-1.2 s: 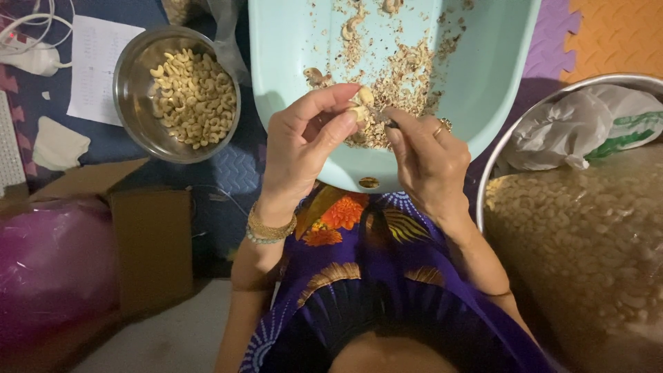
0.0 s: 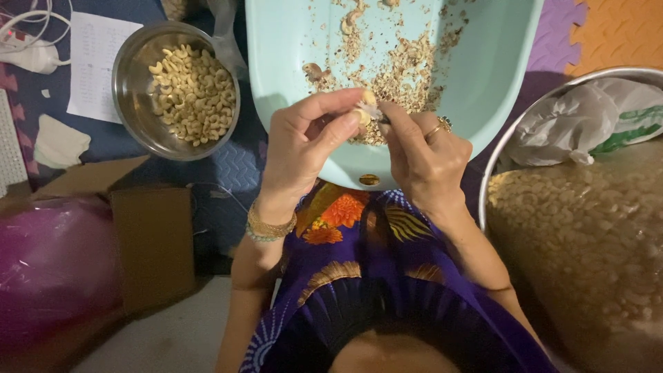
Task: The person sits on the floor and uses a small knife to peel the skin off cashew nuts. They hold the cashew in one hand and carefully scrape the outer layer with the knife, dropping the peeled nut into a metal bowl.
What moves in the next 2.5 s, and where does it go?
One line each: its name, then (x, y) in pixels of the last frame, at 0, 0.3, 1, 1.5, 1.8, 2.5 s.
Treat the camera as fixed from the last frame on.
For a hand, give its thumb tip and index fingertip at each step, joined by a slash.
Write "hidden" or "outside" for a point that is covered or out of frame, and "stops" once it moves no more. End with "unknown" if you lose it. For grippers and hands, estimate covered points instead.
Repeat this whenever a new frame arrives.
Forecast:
small peeling knife: (383, 119) (402, 116) (389, 123) (390, 115) (399, 114) (391, 115)
left hand: (361, 120)/(360, 95) (355, 117)/(357, 89) (358, 111)/(357, 81) (359, 116)/(363, 89) (364, 115)/(367, 90) (359, 112)/(356, 79)

